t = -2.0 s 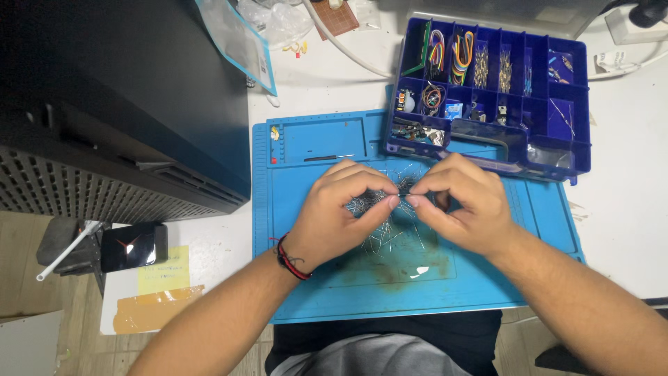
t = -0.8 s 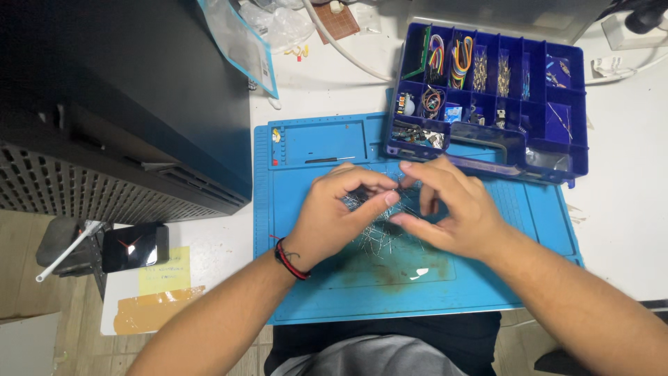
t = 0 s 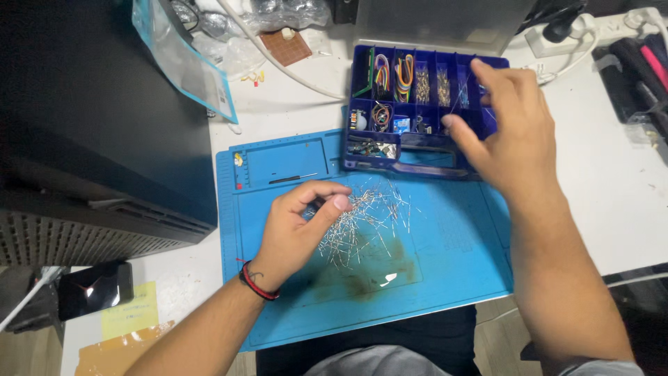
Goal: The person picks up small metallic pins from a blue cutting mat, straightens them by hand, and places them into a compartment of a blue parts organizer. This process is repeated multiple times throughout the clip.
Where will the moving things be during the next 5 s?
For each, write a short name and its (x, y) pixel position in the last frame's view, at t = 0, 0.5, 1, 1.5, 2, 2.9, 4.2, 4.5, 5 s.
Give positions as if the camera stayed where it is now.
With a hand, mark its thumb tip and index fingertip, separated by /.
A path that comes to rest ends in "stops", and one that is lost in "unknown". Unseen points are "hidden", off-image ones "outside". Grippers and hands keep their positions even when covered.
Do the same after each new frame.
left hand: (344, 200)/(349, 196) (354, 209)/(358, 206) (331, 212)/(342, 207) (330, 209)/(345, 201) (350, 208)/(354, 202) (348, 202)/(353, 201) (349, 207)/(356, 197) (351, 215)/(359, 201) (375, 259)/(369, 208)
right hand: (450, 119)/(478, 64) (476, 101)/(495, 52) (370, 223)/(369, 228) (360, 224)/(364, 226) (365, 207)/(362, 194) (368, 202)/(368, 195) (487, 95)/(487, 98) (472, 103)/(476, 89) (402, 212)/(403, 183)

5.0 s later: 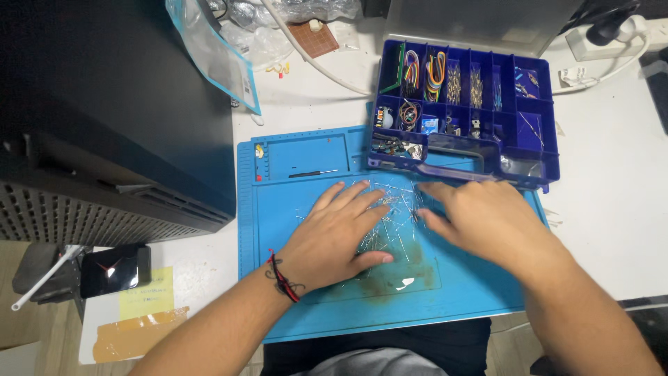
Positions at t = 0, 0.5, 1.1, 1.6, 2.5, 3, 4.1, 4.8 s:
left hand: (392, 261)/(389, 209) (389, 253)/(386, 202) (390, 238)/(374, 204) (391, 239)/(373, 204) (362, 197)/(362, 203) (372, 198)/(363, 198) (377, 206)/(379, 195) (378, 207)/(383, 198)
right hand: (423, 215)/(426, 185) (410, 224)/(401, 199) (412, 211)/(402, 192) (411, 210)/(401, 196) (405, 201)/(397, 196) (403, 203)/(394, 192) (398, 202)/(398, 199) (399, 202)/(397, 196)

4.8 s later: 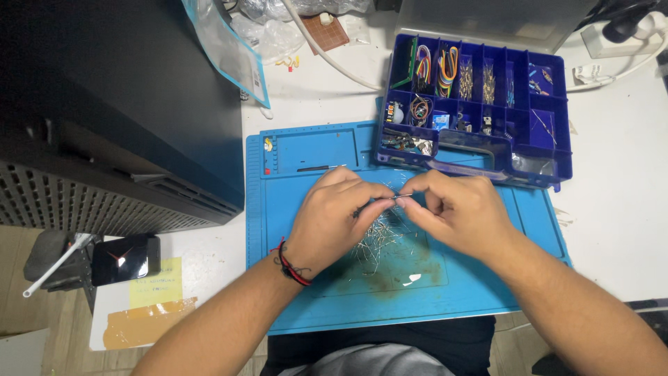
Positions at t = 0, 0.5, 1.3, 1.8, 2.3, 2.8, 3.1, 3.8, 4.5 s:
left hand: (387, 203)/(393, 194) (389, 203)/(389, 197) (393, 207)/(397, 176) (391, 203)/(396, 198) (393, 203)/(397, 195) (389, 200)/(398, 196) (391, 202)/(398, 201) stops
right hand: (408, 199)/(406, 193) (404, 203)/(398, 196) (413, 199)/(420, 198) (405, 196)/(407, 197) (404, 197)/(406, 196) (404, 198)/(406, 198) stops

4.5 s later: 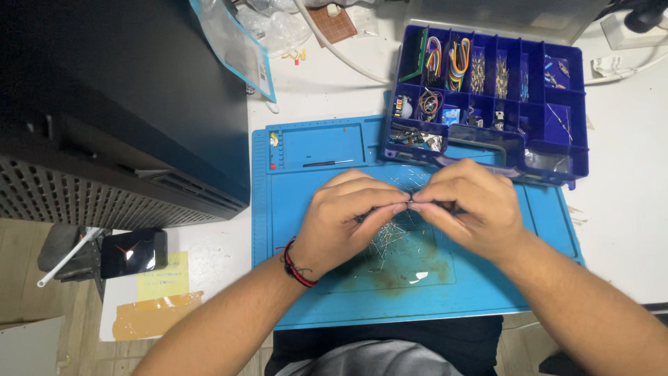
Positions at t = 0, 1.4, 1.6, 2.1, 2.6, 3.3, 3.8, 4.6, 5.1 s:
left hand: (403, 204)/(411, 200) (400, 208)/(408, 204) (404, 210)/(411, 199) (403, 206)/(409, 202) (402, 209)/(407, 207) (394, 201)/(398, 197) (400, 205)/(405, 200) (401, 210)/(406, 205) (402, 211)/(408, 206)

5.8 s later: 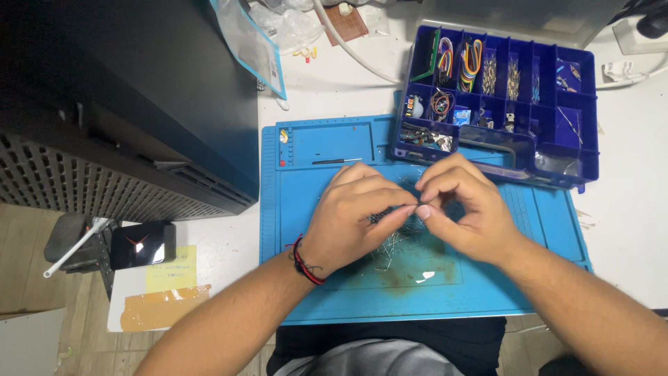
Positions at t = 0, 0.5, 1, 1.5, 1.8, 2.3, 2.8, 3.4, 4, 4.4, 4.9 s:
pile of small metal pins: (391, 233) (391, 233) (391, 233) (391, 233) (391, 233) (391, 233) (391, 233) (391, 233) (391, 233) (387, 219) (393, 223)
left hand: (410, 207)/(416, 202) (411, 207)/(418, 201) (410, 207)/(419, 199) (411, 204)/(415, 198) (407, 204)/(408, 191) (408, 205)/(411, 191) (404, 191)/(404, 176) (384, 174)/(390, 169) (378, 225)/(413, 208) (359, 226)/(386, 188) (380, 228)/(389, 203)
right hand: (418, 206)/(424, 200) (417, 206)/(421, 204) (423, 200)/(424, 197) (427, 201)/(428, 182) (412, 222)/(420, 171) (406, 222)/(412, 173) (429, 193)/(443, 145) (551, 94)/(597, 19) (431, 266)/(445, 195) (419, 249)/(428, 179) (422, 268)/(411, 203)

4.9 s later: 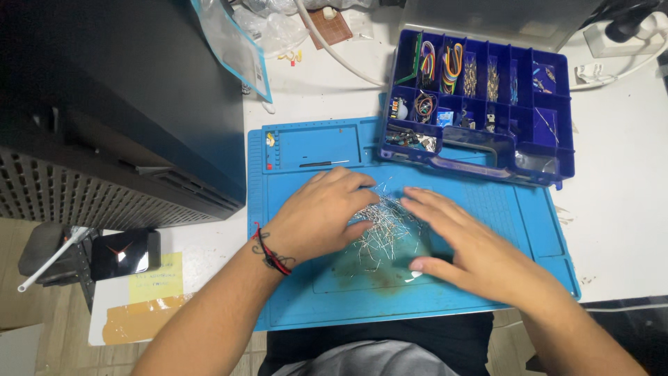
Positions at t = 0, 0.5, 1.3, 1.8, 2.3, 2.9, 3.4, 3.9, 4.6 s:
left hand: (369, 229)/(377, 203) (380, 237)/(392, 199) (337, 179)/(360, 169) (343, 208)/(360, 199) (353, 216)/(348, 222) (366, 218)/(366, 189) (367, 214)/(362, 213) (365, 201)/(364, 198) (370, 199)/(368, 183)
right hand: (411, 267)/(399, 202) (393, 301)/(401, 232) (370, 352)/(356, 286) (387, 245)/(385, 210) (389, 225)/(391, 203) (392, 203)/(389, 193) (401, 192)/(393, 183) (389, 192)/(387, 189) (388, 193)/(394, 191)

